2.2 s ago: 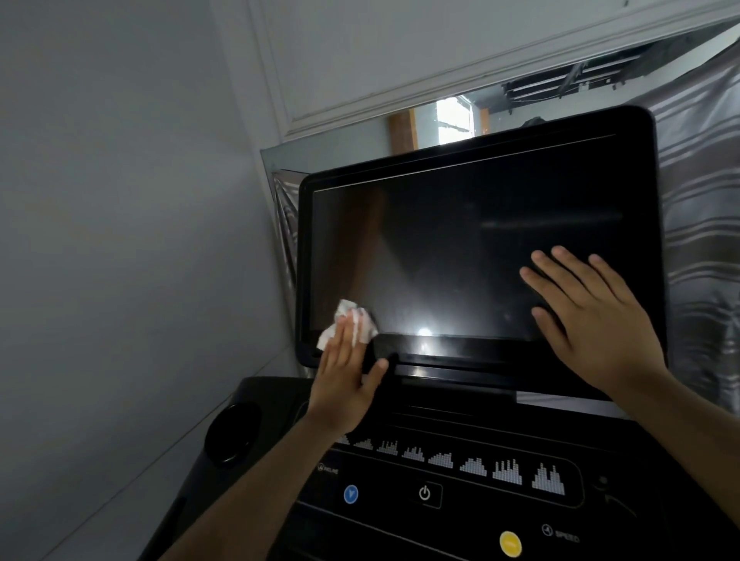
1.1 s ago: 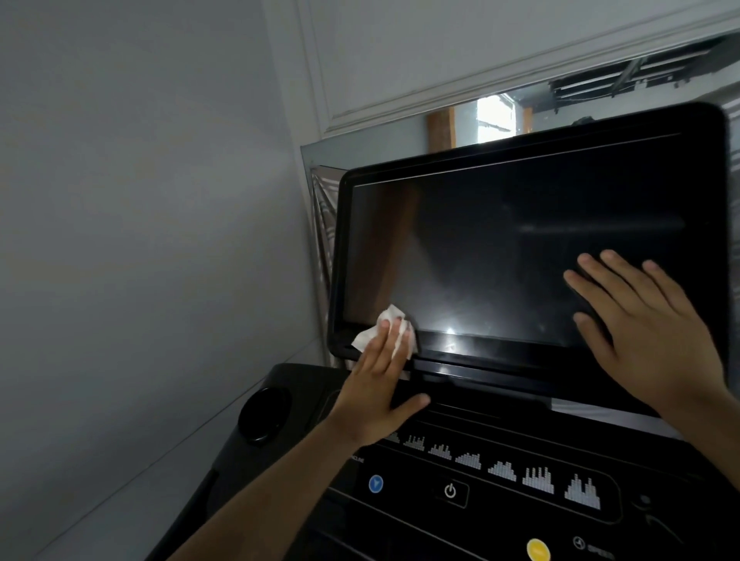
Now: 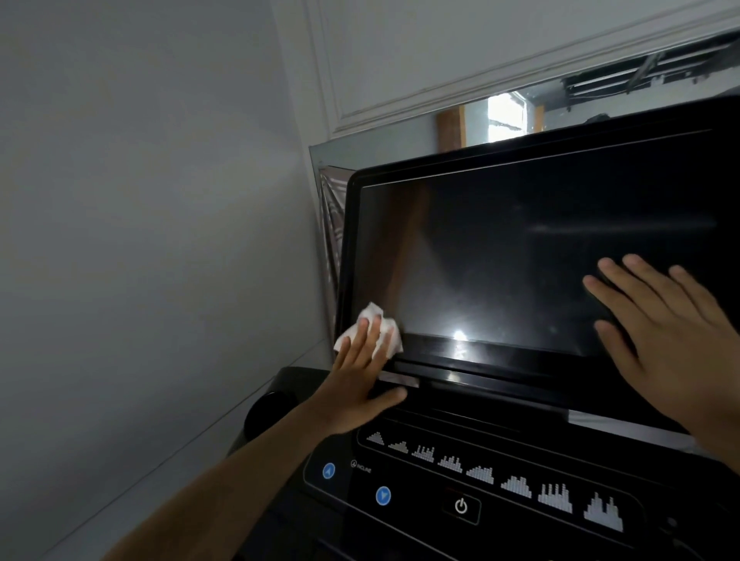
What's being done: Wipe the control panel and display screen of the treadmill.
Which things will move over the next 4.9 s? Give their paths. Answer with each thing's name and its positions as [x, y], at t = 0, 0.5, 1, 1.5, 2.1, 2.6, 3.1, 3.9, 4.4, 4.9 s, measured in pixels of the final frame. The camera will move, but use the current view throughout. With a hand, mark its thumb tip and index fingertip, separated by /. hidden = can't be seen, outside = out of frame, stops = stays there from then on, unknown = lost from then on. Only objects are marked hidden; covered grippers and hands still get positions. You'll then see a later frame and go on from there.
white wet wipe: [369, 331] [381, 257] [412, 304] [408, 218] [403, 164] [395, 219] [382, 182] [360, 179] [358, 241] [358, 173]
left hand: [407, 389]/[389, 325] [422, 300]/[400, 246] [452, 366]/[434, 298] [464, 261]/[425, 203] [458, 160]/[423, 144] [440, 241]/[407, 203] [431, 196]/[393, 169] [404, 186]/[370, 166] [401, 267]/[371, 229] [399, 188]/[371, 168]

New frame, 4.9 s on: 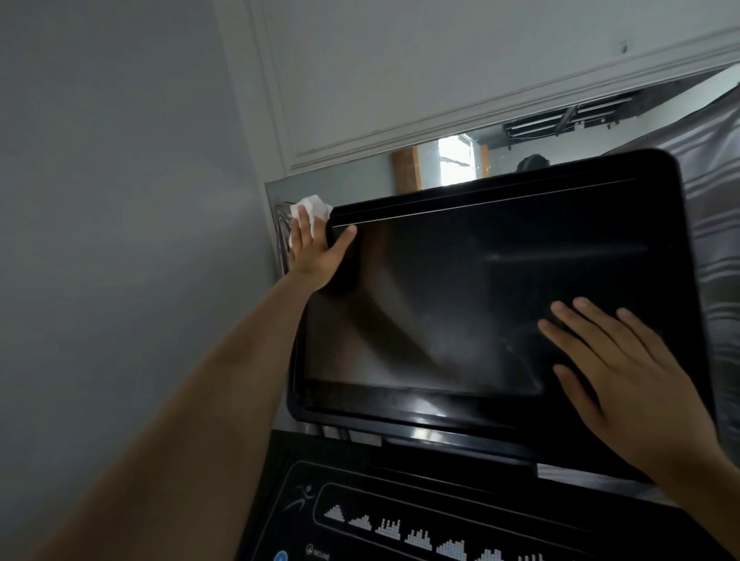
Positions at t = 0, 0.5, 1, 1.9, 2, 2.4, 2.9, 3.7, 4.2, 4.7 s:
white wet wipe: [309, 215] [302, 307] [298, 384] [292, 419] [293, 422] [325, 439] [403, 458] [583, 494] [661, 498] [679, 397]
left hand: [352, 230]/[322, 209] [345, 342]/[309, 295] [343, 434]/[310, 371] [344, 437]/[299, 394] [350, 447]/[299, 397] [398, 445]/[346, 417] [525, 479]/[420, 424] outside/[614, 468] outside/[698, 493] outside/[716, 392]
right hand: [561, 363]/[550, 319] [561, 364]/[552, 319] [559, 363]/[552, 315] [562, 361]/[552, 316] [562, 362]/[552, 316] [561, 361]/[552, 316] [567, 370]/[549, 319] [710, 437]/[668, 387] outside outside

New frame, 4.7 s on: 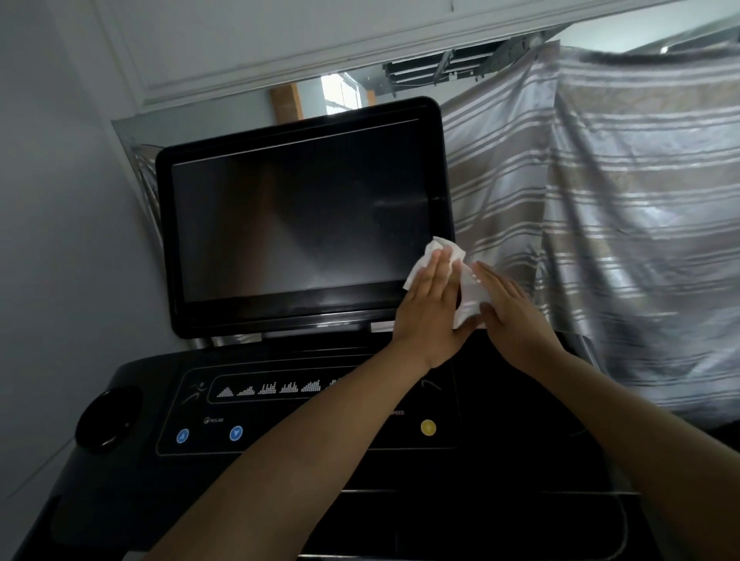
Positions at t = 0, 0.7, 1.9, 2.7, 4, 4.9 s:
white wet wipe: [435, 261] [410, 136] [412, 95] [329, 114] hidden [154, 162]
left hand: [479, 310]/[453, 255] [429, 176]/[427, 130] [424, 109]/[411, 95] [339, 124]/[323, 120] [172, 154]/[174, 178] [192, 172]/[172, 177]
right hand: [484, 301]/[476, 260] [431, 176]/[430, 138] [433, 143]/[446, 128] [421, 141]/[438, 107] [397, 151]/[406, 118] [389, 157]/[399, 124]

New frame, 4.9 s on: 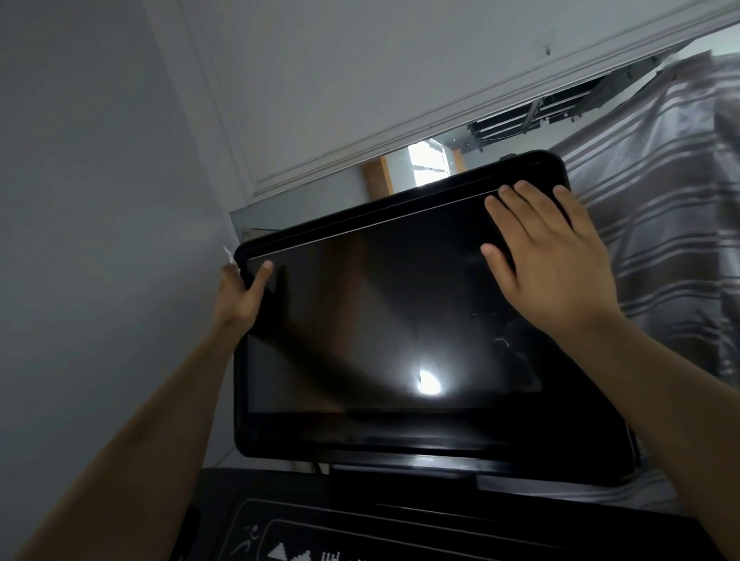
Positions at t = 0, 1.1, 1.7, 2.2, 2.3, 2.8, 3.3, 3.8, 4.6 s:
white wet wipe: [230, 258] [230, 423] [290, 467] [311, 465] [301, 464] [328, 463] [454, 477] [637, 509] [648, 457]
left hand: [264, 265]/[249, 270] [259, 399]/[240, 424] [303, 404]/[331, 416] [319, 431]/[324, 436] [322, 438]/[330, 435] [378, 465]/[359, 454] [522, 495]/[507, 496] [686, 547]/[680, 514] [592, 465]/[613, 466]
right hand: [491, 235]/[502, 190] [499, 234]/[502, 196] [500, 236]/[502, 198] [501, 236]/[501, 199] [503, 233]/[501, 199] [504, 234]/[502, 200] [538, 293]/[519, 249] [708, 435]/[681, 377] [684, 467]/[649, 481]

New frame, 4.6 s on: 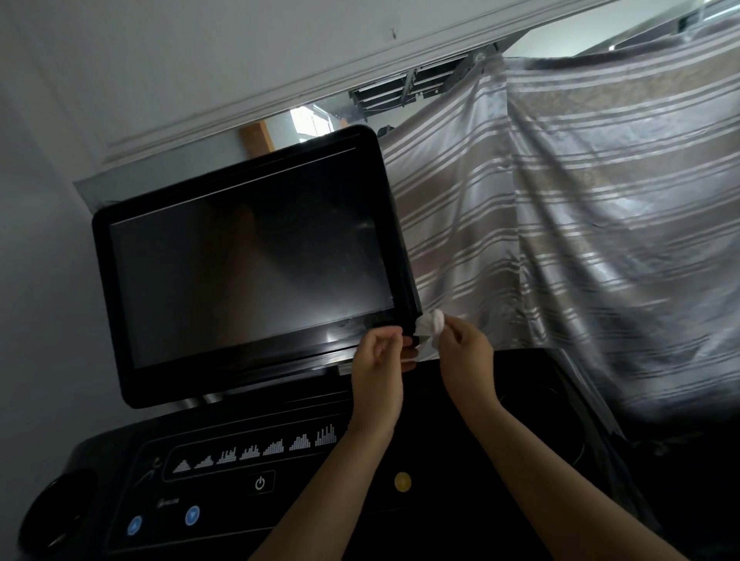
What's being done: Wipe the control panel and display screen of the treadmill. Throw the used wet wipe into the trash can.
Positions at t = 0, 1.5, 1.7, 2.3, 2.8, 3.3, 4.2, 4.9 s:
white wet wipe: [429, 325] [381, 153] [377, 140] [412, 264] [418, 365] [204, 517] hidden hidden
left hand: [395, 334]/[406, 331] [374, 298]/[356, 259] [375, 297]/[356, 260] [378, 297]/[356, 262] [392, 324]/[380, 292] [210, 531]/[212, 505] unknown
right hand: [445, 326]/[429, 339] [369, 159]/[385, 137] [365, 145]/[379, 127] [403, 278]/[412, 243] [426, 360]/[418, 362] [201, 530]/[186, 538] unknown

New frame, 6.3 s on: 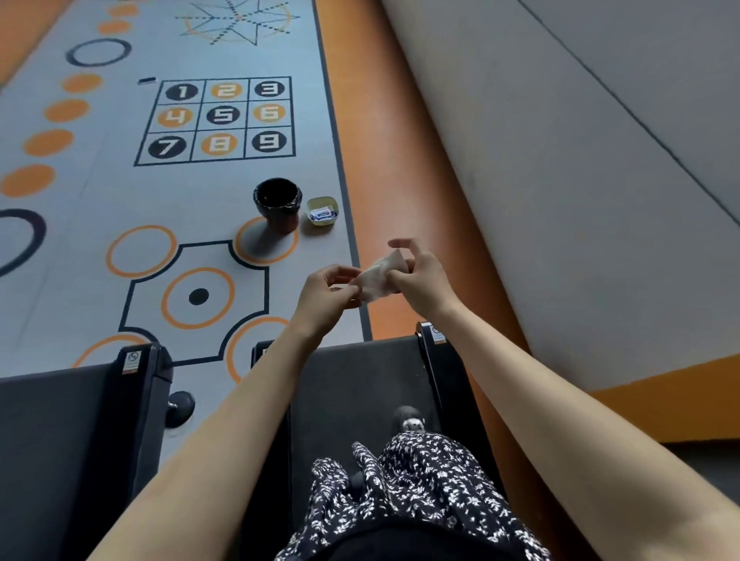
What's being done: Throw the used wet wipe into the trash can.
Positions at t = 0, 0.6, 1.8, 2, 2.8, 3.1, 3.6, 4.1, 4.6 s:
white wet wipe: [380, 276] [372, 177] [284, 109] [279, 110] [283, 146] [253, 158] [232, 144] [251, 135] [263, 143]
left hand: [356, 287]/[362, 278] [350, 182]/[357, 175] [269, 111]/[273, 109] [263, 108]/[268, 107] [270, 148]/[274, 143] [240, 162]/[244, 155] [222, 143]/[225, 141] [243, 131]/[241, 127] [256, 141]/[256, 138]
right hand: [393, 274]/[390, 245] [376, 180]/[376, 158] [294, 103]/[291, 95] [289, 105]/[287, 97] [292, 147]/[292, 144] [263, 161]/[260, 155] [241, 145]/[237, 142] [260, 142]/[259, 139] [271, 147]/[272, 146]

